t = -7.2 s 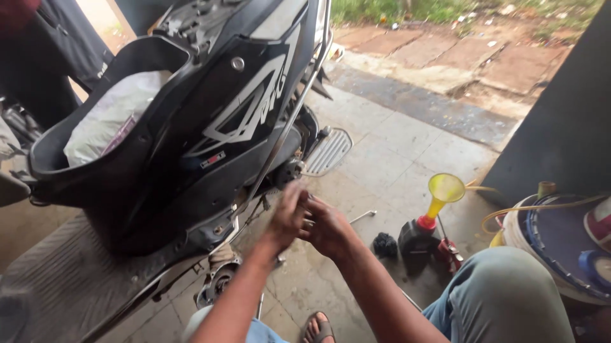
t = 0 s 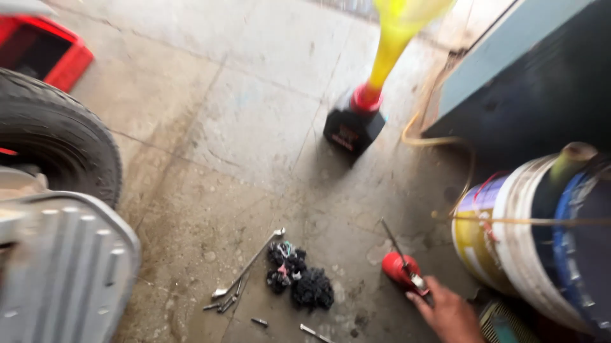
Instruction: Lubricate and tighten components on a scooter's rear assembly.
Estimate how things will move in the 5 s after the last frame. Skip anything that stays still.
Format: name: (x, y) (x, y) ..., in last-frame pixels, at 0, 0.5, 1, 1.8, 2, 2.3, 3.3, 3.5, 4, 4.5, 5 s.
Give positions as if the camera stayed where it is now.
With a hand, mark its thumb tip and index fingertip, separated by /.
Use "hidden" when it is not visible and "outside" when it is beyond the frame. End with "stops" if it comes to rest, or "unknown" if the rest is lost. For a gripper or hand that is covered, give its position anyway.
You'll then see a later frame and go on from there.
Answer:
red oil can body: (398, 267) (346, 255) outside (248, 300) (229, 329) outside (266, 286) (267, 284) (278, 289) (254, 287) (251, 297)
oil can pump top with spout and handle: (412, 274) (384, 303) outside (123, 340) outside outside outside outside outside (345, 292) (356, 276)
right hand: (414, 294)/(429, 277) (390, 295)/(402, 280) outside (209, 284)/(224, 213) (186, 340)/(177, 292) outside outside/(228, 305) outside/(260, 283) (295, 325)/(294, 270) (357, 281)/(352, 262) (362, 270)/(369, 256)

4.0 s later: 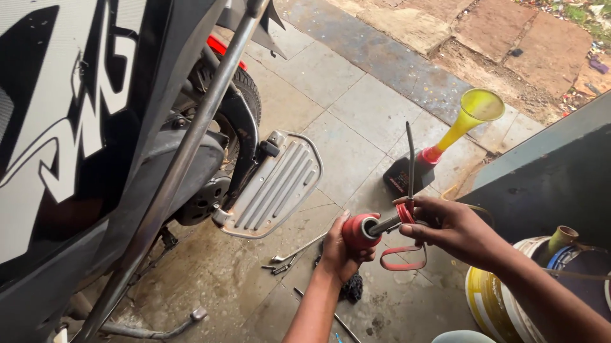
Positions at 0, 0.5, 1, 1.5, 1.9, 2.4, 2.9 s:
red oil can body: (360, 232) (335, 229) (331, 235) (313, 243) (314, 245) (306, 245) (336, 237)
oil can pump top with spout and handle: (406, 214) (390, 259) (376, 270) (380, 274) stops
yellow funnel: (473, 114) (473, 114) (473, 114) (473, 114) (473, 114) (528, 96) (440, 231)
left hand: (345, 212)/(377, 218) (322, 210)/(352, 214) (314, 210)/(343, 214) (298, 234)/(311, 226) (317, 261)/(316, 236) (320, 259)/(308, 233) (343, 253)/(332, 224)
right hand: (406, 228)/(402, 209) (389, 263)/(382, 256) (375, 274)/(380, 269) (391, 268)/(399, 262) (437, 170)/(461, 163) (480, 131)/(492, 131) (430, 241)/(461, 236)

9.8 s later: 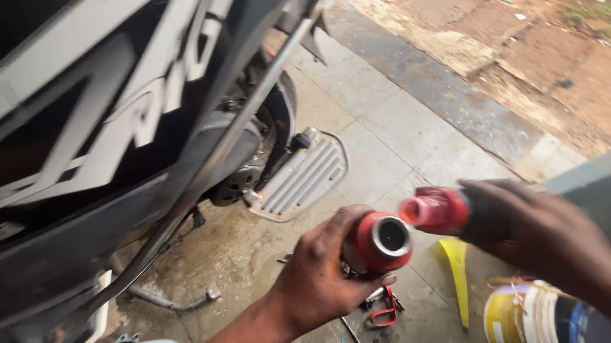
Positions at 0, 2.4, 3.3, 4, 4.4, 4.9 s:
red oil can body: (377, 242) (385, 253) (425, 272) (428, 277) (423, 276) (417, 270)
oil can pump top with spout and handle: (386, 301) outside hidden (593, 315) (579, 312) (532, 276)
black oil bottle with red neck: (473, 213) (453, 234) stops
left hand: (392, 278)/(375, 216) (415, 301)/(379, 224) (463, 336)/(417, 228) (463, 337)/(424, 231) (460, 330)/(420, 227) (461, 321)/(418, 226)
right hand: (457, 237)/(455, 189) outside (561, 275)/(504, 193) (519, 275)/(471, 211) (515, 284)/(459, 227) (492, 285)/(456, 228)

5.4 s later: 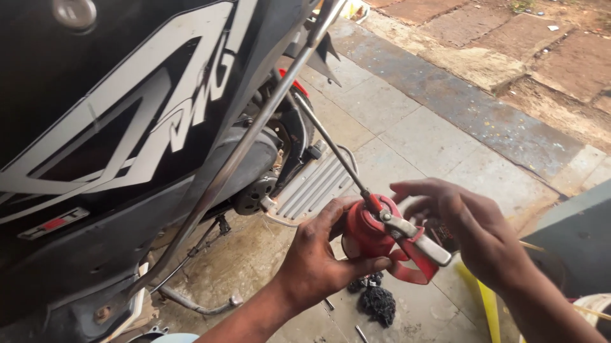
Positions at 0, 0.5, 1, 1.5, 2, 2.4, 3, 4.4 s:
red oil can body: (368, 232) (425, 202) (500, 174) (515, 162) (497, 158) (486, 155) (484, 156) (460, 168)
oil can pump top with spout and handle: (390, 219) (458, 181) (529, 157) (538, 122) (551, 107) (515, 105) (504, 107) (483, 118)
left hand: (390, 267)/(370, 203) (442, 240)/(432, 159) (506, 214)/(514, 144) (559, 196)/(515, 100) (538, 135)/(540, 96) (503, 125)/(489, 95) (496, 124)/(481, 105) (465, 125)/(459, 106)
right hand: (445, 198)/(404, 190) (415, 236)/(389, 200) (571, 218)/(468, 166) (506, 188)/(487, 148) (528, 192)/(495, 141) (504, 190)/(494, 146) (467, 192)/(511, 156) (492, 171)/(444, 165)

